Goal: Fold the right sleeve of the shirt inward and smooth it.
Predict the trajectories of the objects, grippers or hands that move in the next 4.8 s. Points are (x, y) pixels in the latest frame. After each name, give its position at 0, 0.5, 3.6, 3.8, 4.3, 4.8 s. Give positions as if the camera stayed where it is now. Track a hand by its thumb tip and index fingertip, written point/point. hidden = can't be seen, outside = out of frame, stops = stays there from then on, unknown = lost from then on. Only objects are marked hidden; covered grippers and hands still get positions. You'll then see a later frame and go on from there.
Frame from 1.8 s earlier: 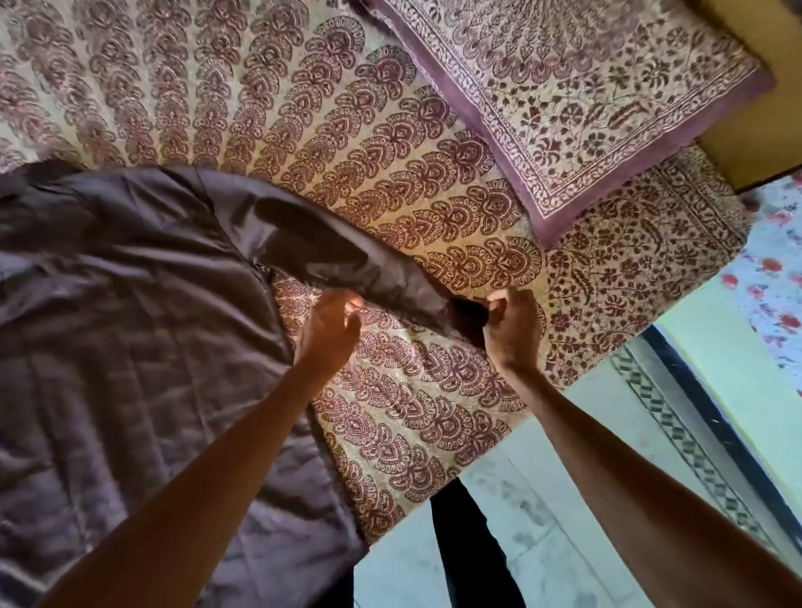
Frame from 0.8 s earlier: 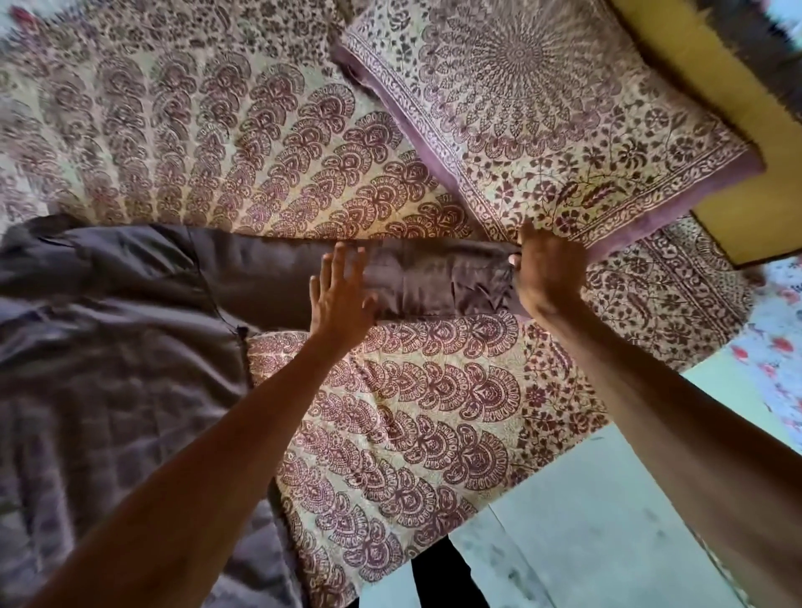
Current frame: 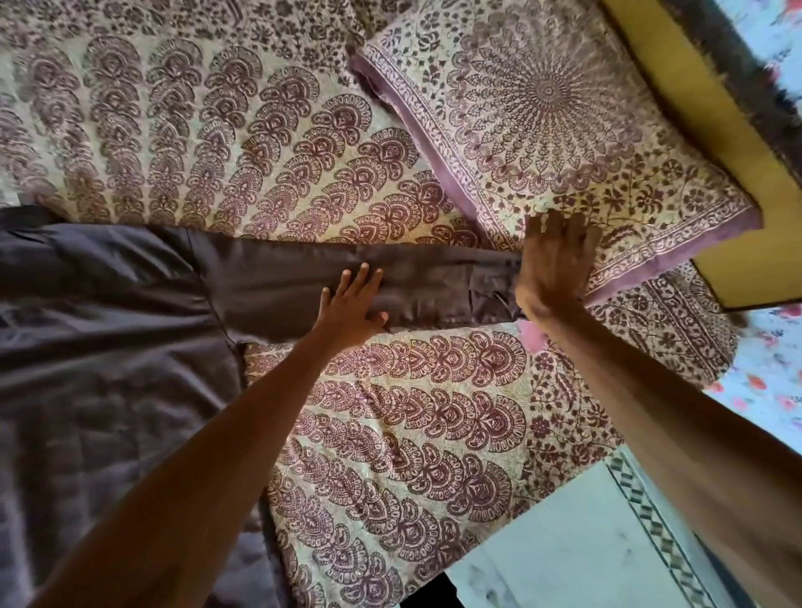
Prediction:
dark brown long-sleeved shirt: (94, 426) (72, 449) (29, 468) (26, 470) outside outside
left hand: (384, 313)/(377, 269) (208, 295)/(206, 262) (33, 258)/(49, 250) (17, 257)/(31, 249) outside/(2, 309) (27, 591)/(56, 565)
right hand: (534, 256)/(543, 242) (253, 301)/(247, 258) (14, 458)/(43, 407) (13, 460)/(37, 408) (1, 517)/(41, 451) outside

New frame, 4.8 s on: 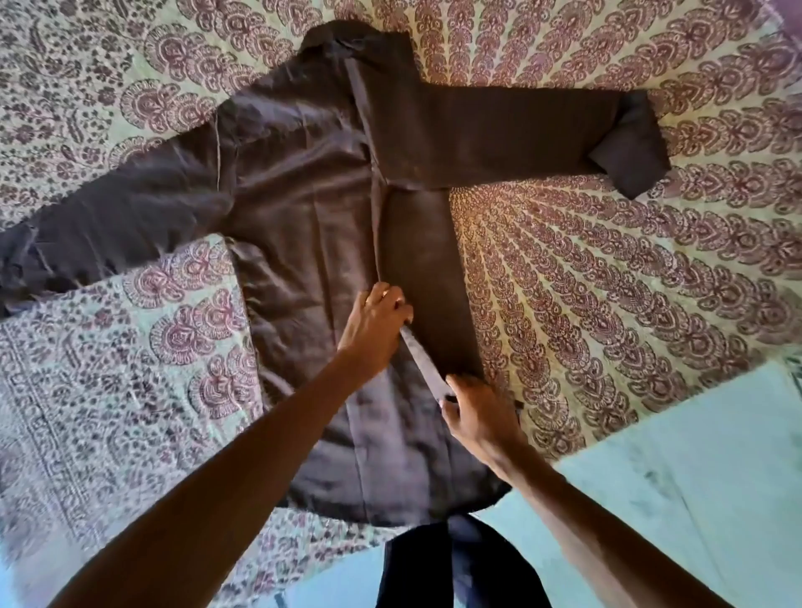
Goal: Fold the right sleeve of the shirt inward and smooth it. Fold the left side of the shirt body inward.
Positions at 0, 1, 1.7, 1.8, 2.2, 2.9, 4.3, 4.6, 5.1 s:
dark brown long-sleeved shirt: (357, 270) (364, 302) (365, 308) (367, 310) (365, 305) (373, 287) (365, 285) (349, 284) (354, 282)
left hand: (389, 338)/(408, 321) (437, 446)/(440, 428) (461, 475)/(469, 465) (465, 454)/(466, 448) (455, 466)/(440, 477) (488, 262)/(486, 252) (339, 114)/(346, 117) (401, 244)/(391, 250) (371, 279)/(361, 272)
right hand: (443, 403)/(447, 392) (496, 507)/(497, 494) (517, 508)/(521, 494) (524, 509)/(525, 493) (523, 504)/(524, 491) (540, 283)/(543, 276) (477, 266)/(498, 240) (457, 389)/(471, 370) (465, 422)/(476, 407)

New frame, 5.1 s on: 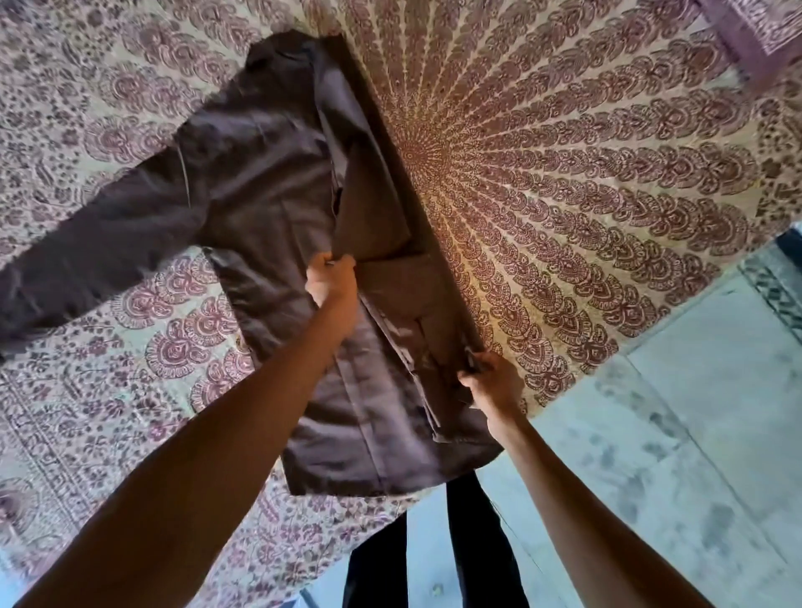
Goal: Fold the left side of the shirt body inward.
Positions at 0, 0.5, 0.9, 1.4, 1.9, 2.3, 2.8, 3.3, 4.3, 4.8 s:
dark brown long-sleeved shirt: (332, 270) (331, 262) (330, 254) (330, 256) (323, 254) (324, 255) (322, 252) (320, 254) (323, 259) (324, 260)
left hand: (346, 258)/(336, 255) (358, 244)/(357, 251) (340, 219)/(341, 224) (321, 203)/(317, 203) (339, 195)/(335, 154) (298, 191)/(302, 173) (314, 171)/(313, 174) (311, 162)/(307, 155) (337, 114)/(341, 94) (334, 109)/(342, 70)
right hand: (457, 375)/(465, 361) (474, 379)/(488, 374) (438, 294)/(448, 303) (415, 243)/(433, 247) (356, 103)/(370, 104) (369, 105)/(375, 116) (359, 71)/(365, 87) (362, 73)/(377, 87) (357, 63)/(369, 92) (360, 146)/(377, 150)

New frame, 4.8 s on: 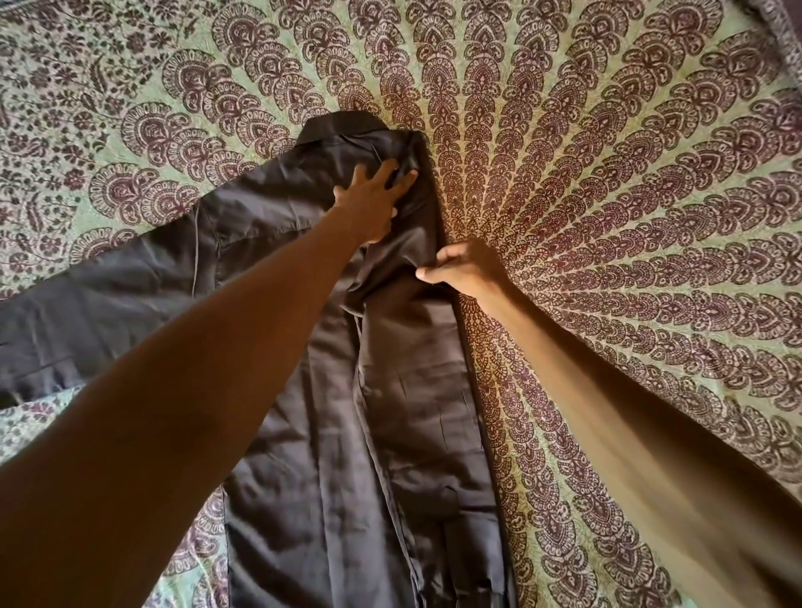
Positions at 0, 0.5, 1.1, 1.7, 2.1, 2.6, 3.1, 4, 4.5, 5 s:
dark brown long-sleeved shirt: (338, 382) (342, 383) (348, 385) (346, 389) (349, 393) (348, 395) (347, 395) (349, 406) (342, 428) (344, 432)
left hand: (391, 216)/(411, 172) (383, 261)/(405, 222) (380, 279)/(403, 225) (380, 283)/(402, 230) (361, 350)/(370, 348) (362, 360)/(367, 365) (355, 378)/(351, 381) (386, 428)/(366, 428) (417, 553)/(394, 574) (424, 590)/(401, 599)
right hand: (413, 275)/(432, 277) (423, 285)/(446, 300) (428, 371)/(454, 375) (447, 427)/(464, 437) (445, 435)/(463, 439) (446, 428)/(460, 429) (466, 434)/(479, 447) (462, 479)/(480, 497) (482, 591)/(497, 584) outside

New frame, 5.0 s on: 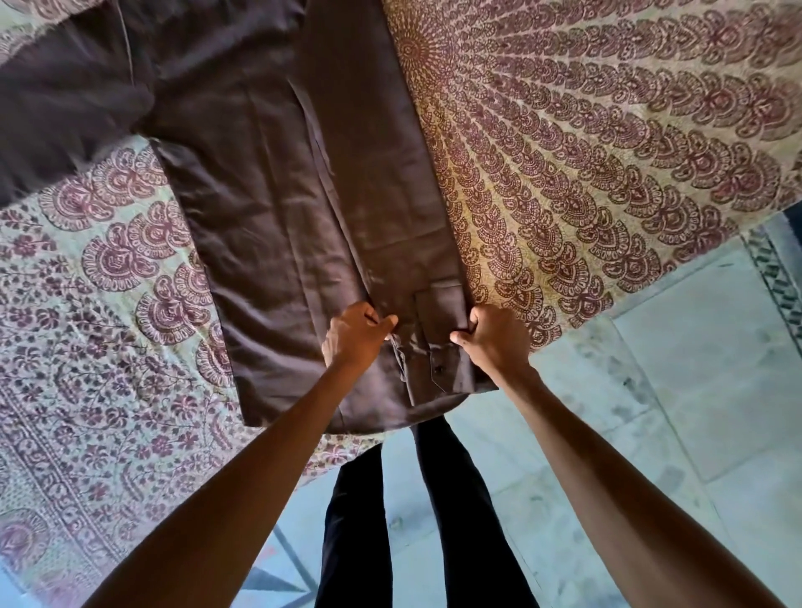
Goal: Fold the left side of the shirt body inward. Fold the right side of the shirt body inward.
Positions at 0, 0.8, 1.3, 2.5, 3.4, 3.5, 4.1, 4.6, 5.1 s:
dark brown long-sleeved shirt: (301, 176) (308, 164) (305, 159) (274, 138) (321, 123) (323, 123) (335, 133) (326, 121) (333, 151)
left hand: (394, 314)/(376, 326) (409, 325)/(392, 322) (390, 309)/(391, 269) (111, 27)/outside outside outside outside (283, 131)/(293, 134) (335, 254)/(337, 211)
right hand: (450, 333)/(471, 332) (470, 308)/(477, 311) (449, 304)/(451, 289) (138, 145)/(158, 157) (304, 81)/(303, 82) (308, 80)/(308, 80) (331, 90)/(335, 93) (319, 148)/(334, 167) (373, 371)/(398, 363)

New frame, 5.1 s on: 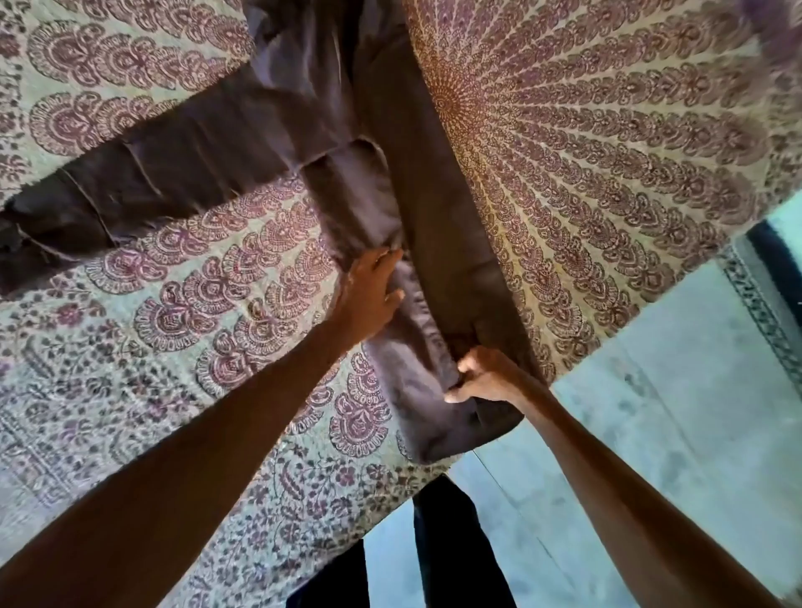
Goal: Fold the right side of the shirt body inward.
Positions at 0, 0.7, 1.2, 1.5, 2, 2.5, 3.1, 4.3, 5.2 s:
dark brown long-sleeved shirt: (395, 201) (408, 208) (378, 196) (374, 188) (364, 189) (389, 211) (406, 209) (394, 207) (387, 187)
left hand: (399, 294)/(395, 253) (405, 328)/(412, 298) (247, 248)/(246, 213) (132, 190)/(82, 140) (217, 258)/(217, 252) (383, 304)/(388, 284) (440, 346)/(442, 343) (389, 322)/(379, 325) (261, 31)/(259, 47)
right hand: (447, 401)/(469, 391) (471, 366)/(496, 360) (336, 260)/(337, 265) (207, 213)/(210, 220) (238, 202)/(237, 227) (372, 207)/(384, 240) (453, 280)/(453, 295) (451, 355)/(467, 341) (354, 99)/(359, 76)

